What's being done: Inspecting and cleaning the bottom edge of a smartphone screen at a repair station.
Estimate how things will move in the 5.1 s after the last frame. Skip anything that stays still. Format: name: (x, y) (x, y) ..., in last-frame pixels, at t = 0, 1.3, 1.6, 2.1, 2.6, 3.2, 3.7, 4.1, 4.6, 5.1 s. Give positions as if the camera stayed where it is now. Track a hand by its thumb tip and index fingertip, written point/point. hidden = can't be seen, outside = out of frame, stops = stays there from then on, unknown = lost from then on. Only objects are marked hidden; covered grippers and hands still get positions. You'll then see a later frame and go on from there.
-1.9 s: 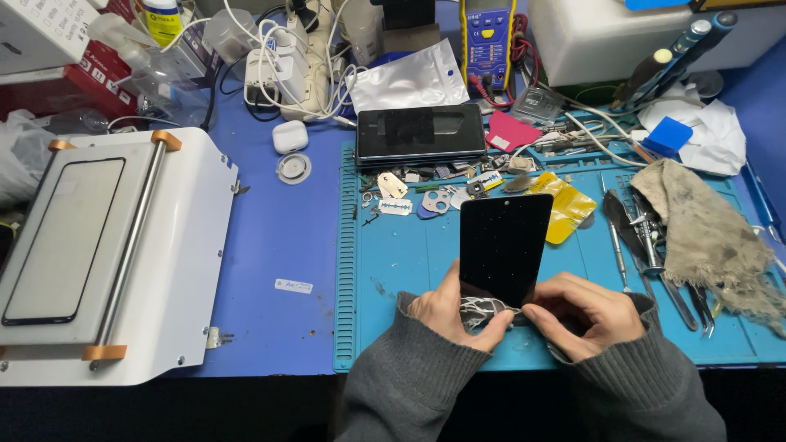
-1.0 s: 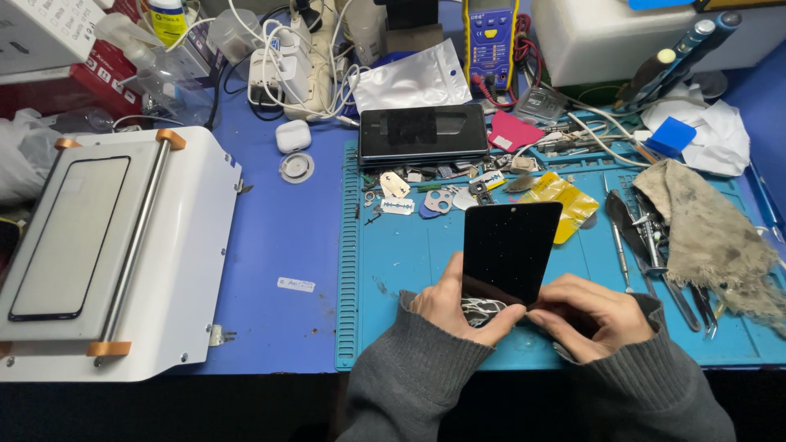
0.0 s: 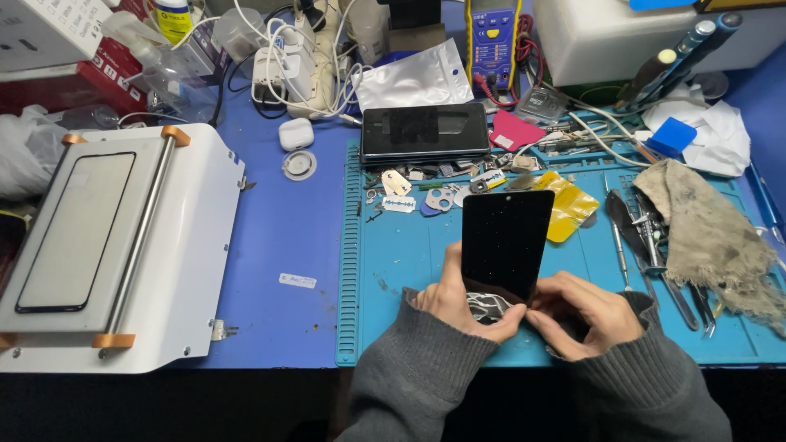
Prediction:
black smartphone screen panel: (504, 249) (504, 246) (504, 236) (501, 229) (505, 231) (510, 237) stops
left hand: (521, 309)/(469, 246) (521, 318)/(476, 257) (502, 289)/(484, 279) (497, 284)/(480, 278) (500, 292)/(480, 267) (495, 291)/(490, 272) (499, 303)/(488, 276) (493, 288)/(487, 285) (501, 290)/(492, 293) (508, 312)/(489, 280)
right hand: (529, 312)/(528, 292) (530, 302)/(529, 291) (544, 292)/(530, 282) (518, 303)/(527, 288) (520, 293)/(528, 259) (509, 299)/(533, 278) (510, 297)/(525, 282) (513, 297)/(522, 282) (516, 305)/(524, 292) (509, 290)/(517, 286)

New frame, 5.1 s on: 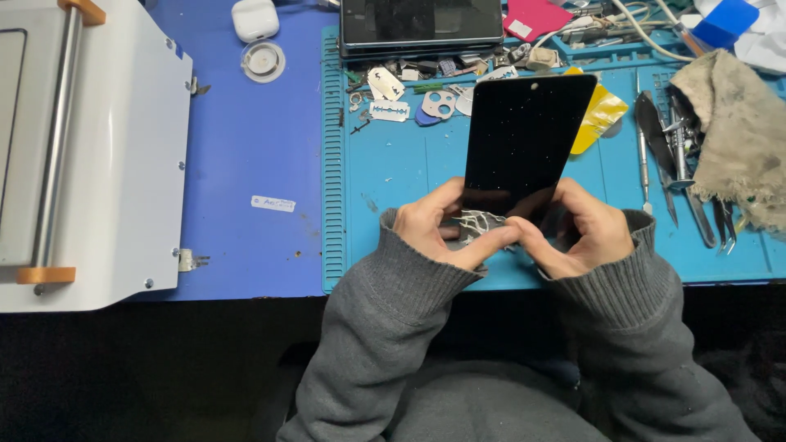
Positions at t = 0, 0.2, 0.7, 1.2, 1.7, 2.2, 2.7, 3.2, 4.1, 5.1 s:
black smartphone screen panel: (521, 152) (523, 156) (516, 157) (512, 161) (515, 169) (528, 161) (526, 159) (521, 165) (529, 143) (529, 144)
left hand: (519, 236)/(498, 200) (509, 208)/(497, 207) (523, 223)/(505, 184) (511, 220)/(504, 200) (509, 221)/(499, 196) (529, 224)/(503, 204) (517, 237)/(496, 206) (511, 220)/(491, 214) (505, 221)/(491, 195) (515, 214)/(495, 193)
right hand: (515, 213)/(524, 209) (512, 222)/(527, 212) (514, 221)/(526, 209) (523, 220)/(531, 213) (521, 234)/(531, 220) (522, 230)/(531, 224) (525, 223)/(538, 215) (515, 232)/(530, 222) (527, 213)/(537, 207) (528, 228)/(540, 214)

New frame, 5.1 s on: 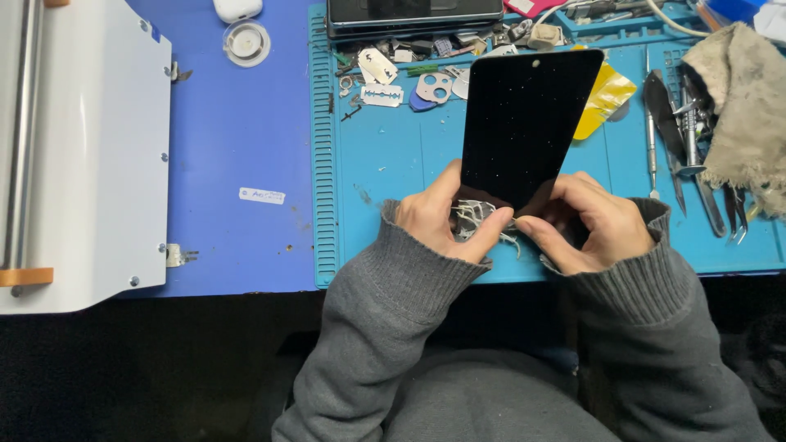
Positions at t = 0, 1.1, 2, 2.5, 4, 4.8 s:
black smartphone screen panel: (522, 135) (514, 135) (517, 137) (514, 140) (508, 152) (509, 155)
left hand: (506, 211)/(486, 189) (482, 215)/(478, 194) (477, 209)/(473, 208) (477, 205)/(468, 202) (478, 219)/(484, 195) (484, 206)/(481, 195)
right hand: (521, 223)/(533, 208) (505, 208)/(523, 195) (507, 203)/(520, 196) (493, 203)/(515, 178) (488, 212)/(512, 178) (489, 217)/(518, 156)

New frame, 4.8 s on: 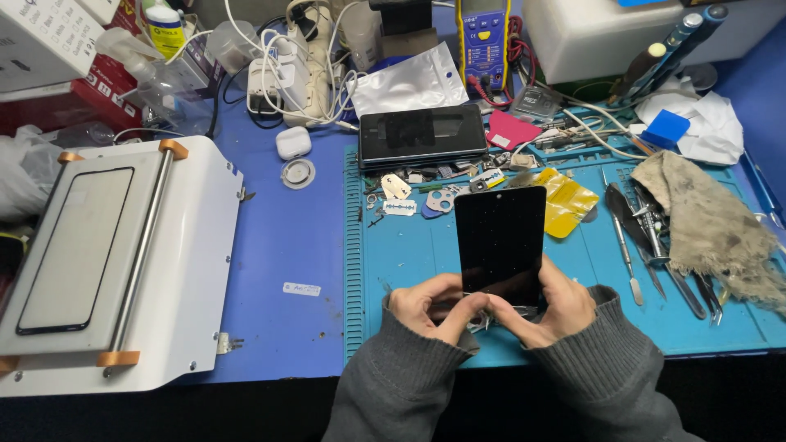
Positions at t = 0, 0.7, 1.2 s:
left hand: (483, 292)/(481, 283) (474, 306)/(479, 280) (479, 298)/(476, 297)
right hand: (492, 302)/(511, 251) (488, 301)/(507, 253) (489, 309)/(502, 264)

